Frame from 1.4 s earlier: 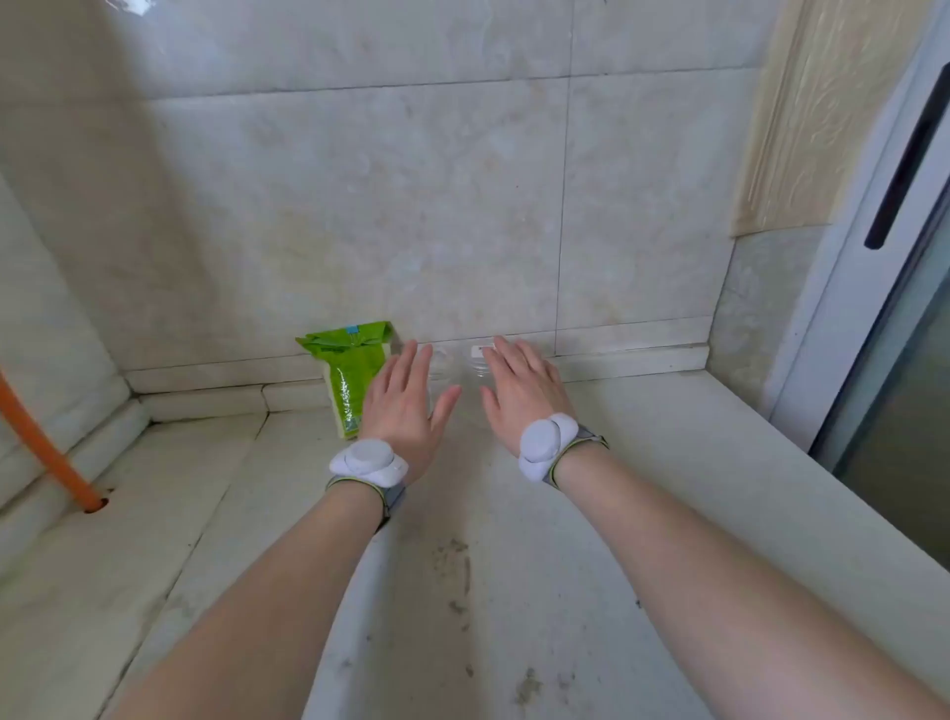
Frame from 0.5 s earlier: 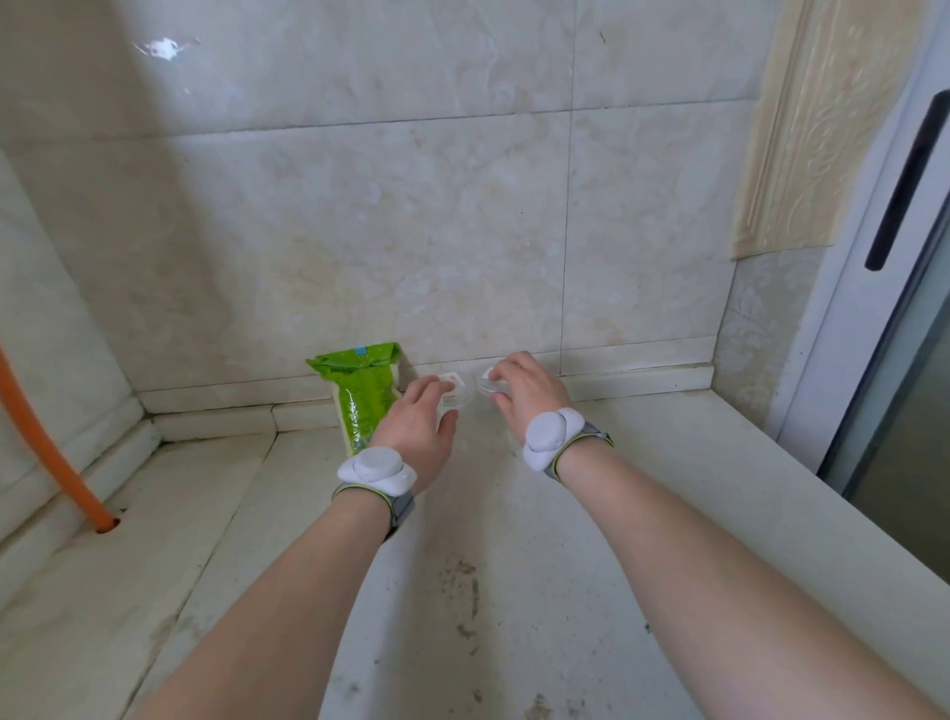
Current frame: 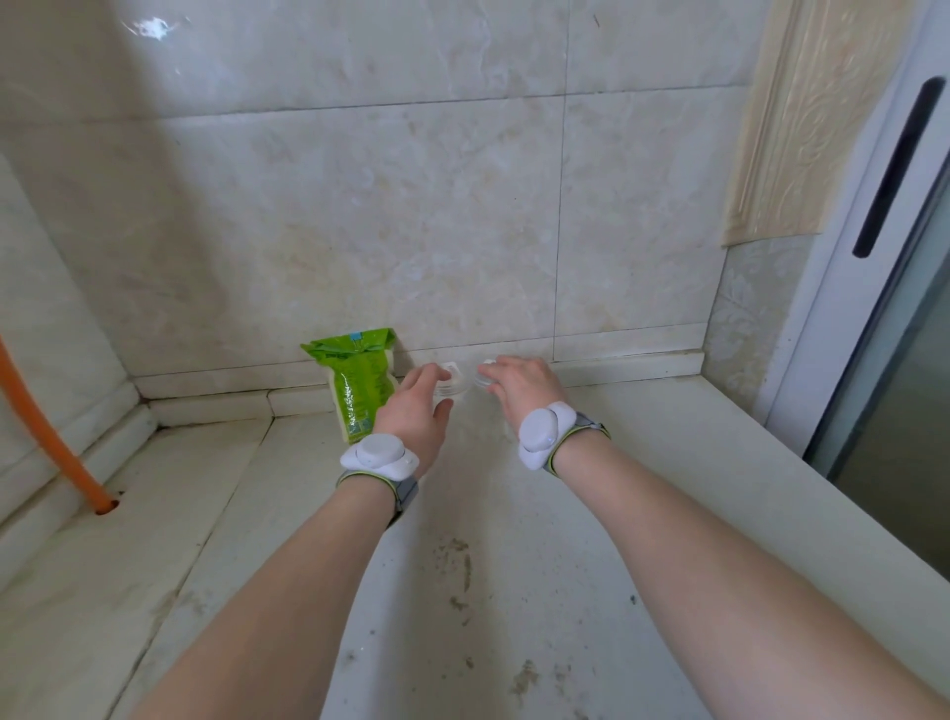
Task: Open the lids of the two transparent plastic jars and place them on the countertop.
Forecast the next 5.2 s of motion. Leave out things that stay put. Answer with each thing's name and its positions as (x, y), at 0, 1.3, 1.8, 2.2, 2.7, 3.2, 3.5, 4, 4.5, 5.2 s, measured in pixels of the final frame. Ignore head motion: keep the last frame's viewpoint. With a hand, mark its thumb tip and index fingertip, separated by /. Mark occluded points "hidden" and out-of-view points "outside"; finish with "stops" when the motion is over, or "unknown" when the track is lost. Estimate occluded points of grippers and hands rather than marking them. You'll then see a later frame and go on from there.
transparent plastic jar: (448, 404) (458, 459) (456, 469) (450, 480) (450, 484) (451, 483) (451, 485) (452, 485) (453, 480) (454, 469)
transparent plastic jar: (497, 396) (540, 469) hidden hidden hidden hidden hidden hidden (544, 475) (544, 475)
clear jar lid with white label: (445, 374) (458, 423) (455, 424) (450, 431) (447, 435) (448, 433) (448, 431) (451, 432) (459, 396) (446, 398)
left hand: (447, 395)/(445, 374) (472, 470)/(428, 402) (484, 477)/(440, 449) (483, 489)/(441, 457) (484, 489)/(440, 452) (484, 491)/(440, 454) (484, 493)/(443, 460) (483, 490)/(439, 452) (482, 493)/(435, 457) (399, 389)/(421, 405)
right hand: (500, 380)/(488, 380) (525, 411)/(506, 398) (447, 422)/(477, 425) (418, 445)/(469, 452) (439, 448)/(438, 428) (431, 457)/(440, 419) (415, 455)/(448, 418) (427, 449)/(429, 408) (433, 412)/(443, 379) (435, 419)/(465, 407)

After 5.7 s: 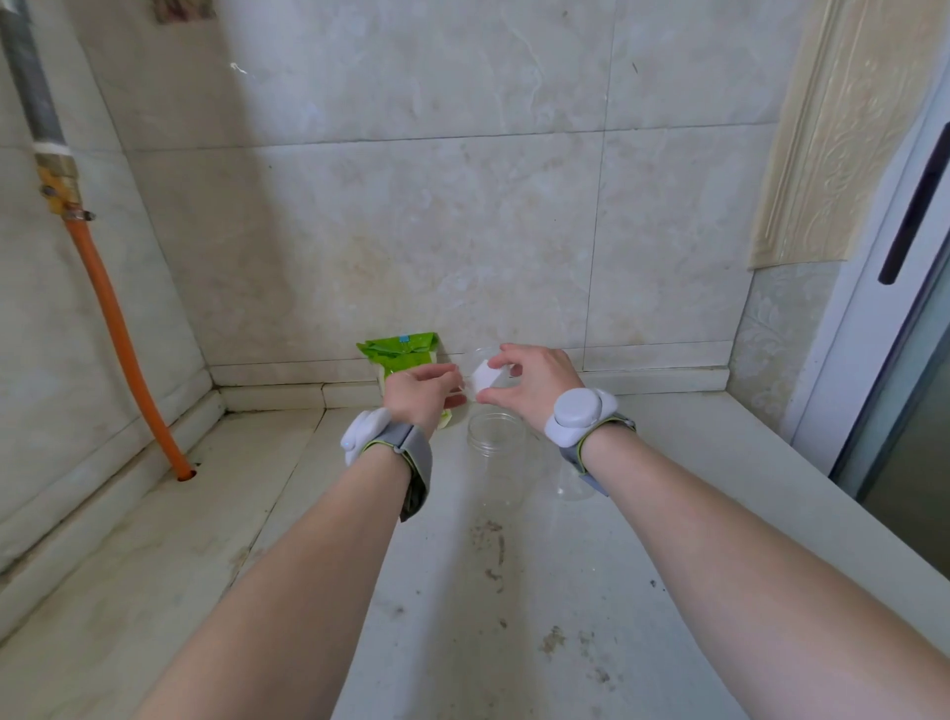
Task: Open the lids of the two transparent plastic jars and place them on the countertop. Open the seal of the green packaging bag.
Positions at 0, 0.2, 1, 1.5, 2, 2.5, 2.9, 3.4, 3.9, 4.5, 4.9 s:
green rice bag: (402, 356) (402, 356) (402, 356) (402, 356) (402, 356) (402, 356) (402, 356) (410, 371) (376, 407) (412, 661) (522, 677)
small blue binder clip: (404, 340) (404, 340) (404, 340) (404, 340) (404, 340) (404, 340) (404, 340) (405, 341) (391, 346) (436, 425) (494, 433)
left hand: (457, 383)/(457, 375) (458, 382)/(459, 375) (457, 425)/(465, 430) (493, 421)/(467, 410) (496, 445)/(465, 415) (380, 350)/(371, 377) (368, 333)/(379, 370) (390, 347)/(386, 351) (364, 349)/(360, 348) (404, 427)/(386, 430) (467, 451)/(459, 448)
right hand: (477, 396)/(488, 369) (479, 383)/(486, 371) (507, 363)/(520, 394) (500, 373)/(532, 411) (496, 381)/(530, 416) (500, 338)/(523, 367) (478, 338)/(504, 363) (481, 338)/(506, 361) (466, 343)/(463, 367) (453, 392)/(440, 395) (489, 448)/(478, 433)

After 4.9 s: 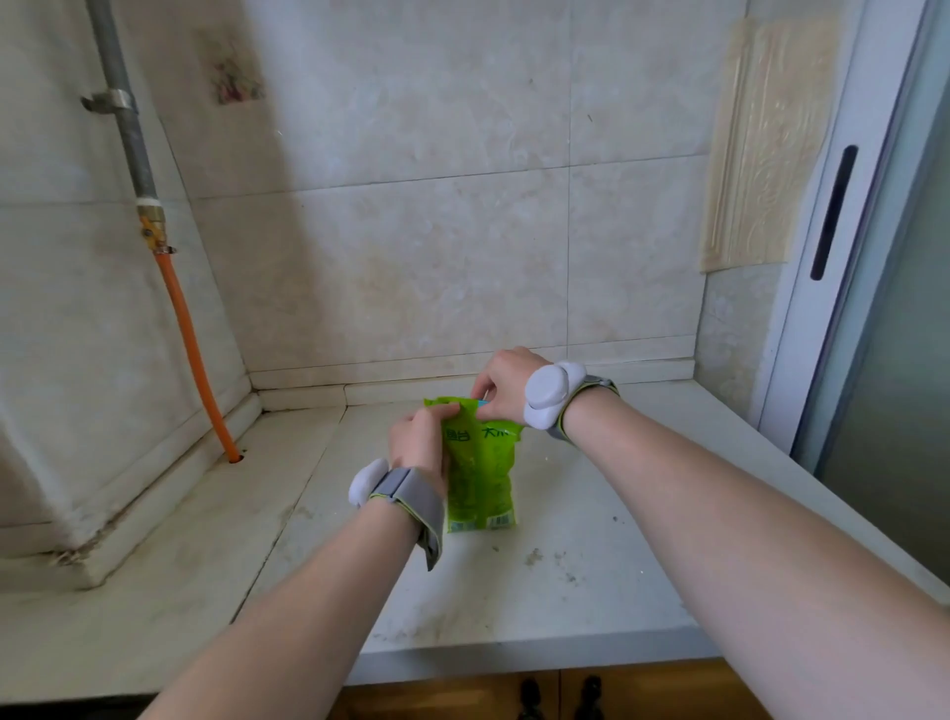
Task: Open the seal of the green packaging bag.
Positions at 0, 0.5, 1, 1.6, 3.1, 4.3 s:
left hand: (462, 412)/(457, 409) (471, 406)/(466, 414) (467, 407)/(461, 417) (464, 421)/(460, 417) (459, 409)/(456, 414) (477, 402)/(479, 408)
right hand: (480, 410)/(472, 401) (478, 418)/(480, 408) (487, 419)/(501, 408) (481, 375)/(472, 392) (467, 406)/(470, 402) (506, 361)/(512, 361)

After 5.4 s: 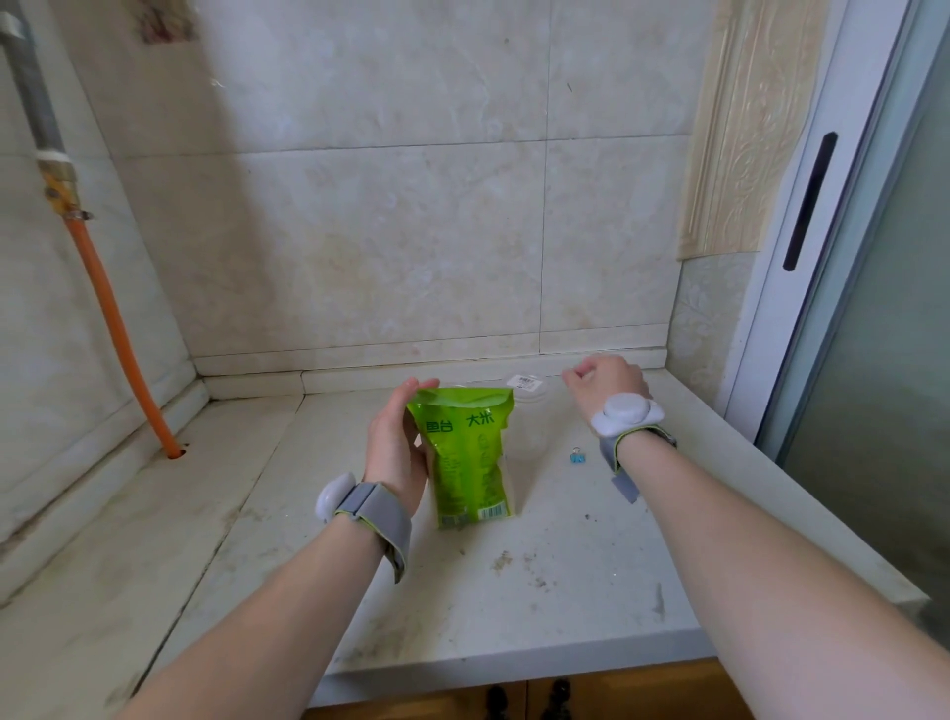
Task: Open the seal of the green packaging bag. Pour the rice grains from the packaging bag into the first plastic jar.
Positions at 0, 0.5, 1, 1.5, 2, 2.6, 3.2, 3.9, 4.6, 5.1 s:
green rice bag: (466, 456) (467, 457) (466, 449) (467, 448) (462, 444) (464, 443) (493, 424) (522, 399) (511, 388) (506, 383)
left hand: (415, 382)/(444, 384) (406, 388)/(431, 385) (427, 377)/(428, 383) (431, 371)/(434, 371) (403, 356)/(422, 368) (472, 455)/(438, 416) (498, 455)/(486, 440) (523, 423)/(532, 429) (526, 411)/(546, 419) (530, 404)/(548, 411)
right hand: (574, 377)/(573, 385) (464, 399)/(468, 394) (481, 362)/(479, 373) (456, 408)/(461, 397) (463, 373)/(469, 380) (468, 393)/(470, 362) (500, 346)/(508, 360) (511, 318)/(507, 318) (483, 312)/(480, 315) (475, 315)/(470, 313)

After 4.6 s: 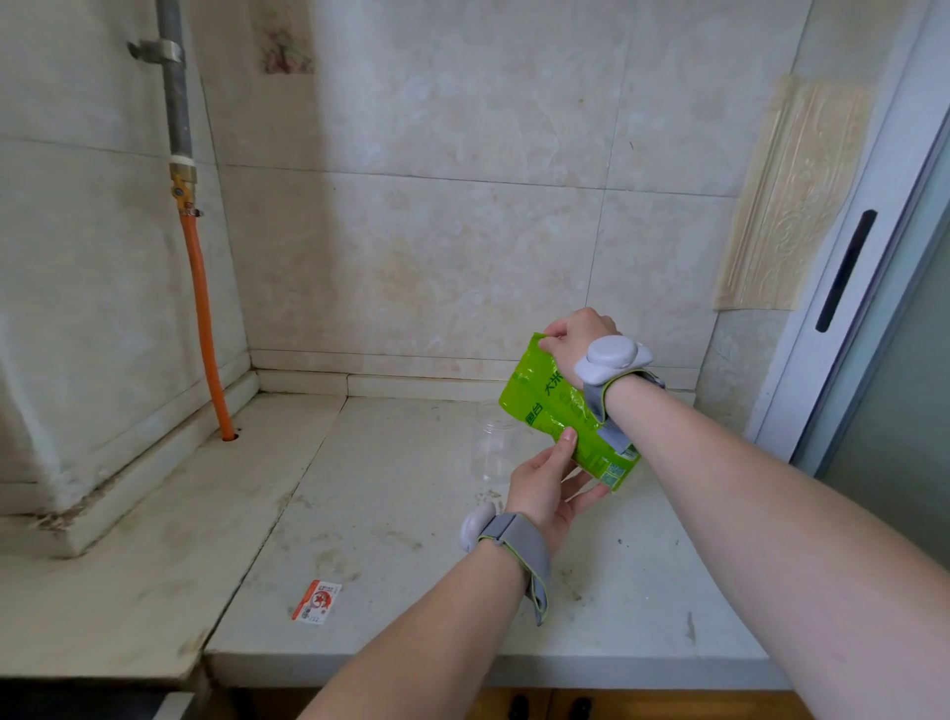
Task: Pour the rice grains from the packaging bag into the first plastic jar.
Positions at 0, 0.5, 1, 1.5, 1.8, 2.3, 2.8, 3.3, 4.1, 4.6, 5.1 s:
green rice bag: (561, 410) (557, 405) (553, 402) (552, 400) (552, 399) (549, 399) stops
left hand: (576, 433)/(591, 443) (580, 426)/(593, 436) (575, 420)/(595, 432) (575, 416)/(595, 432) (575, 414)/(595, 429) (573, 412)/(593, 428) (574, 410)/(595, 425) stops
right hand: (542, 338)/(537, 340) (534, 339)/(527, 337) (522, 341)/(517, 334) (519, 340)/(512, 335) (516, 343)/(509, 338) (511, 348)/(500, 345) stops

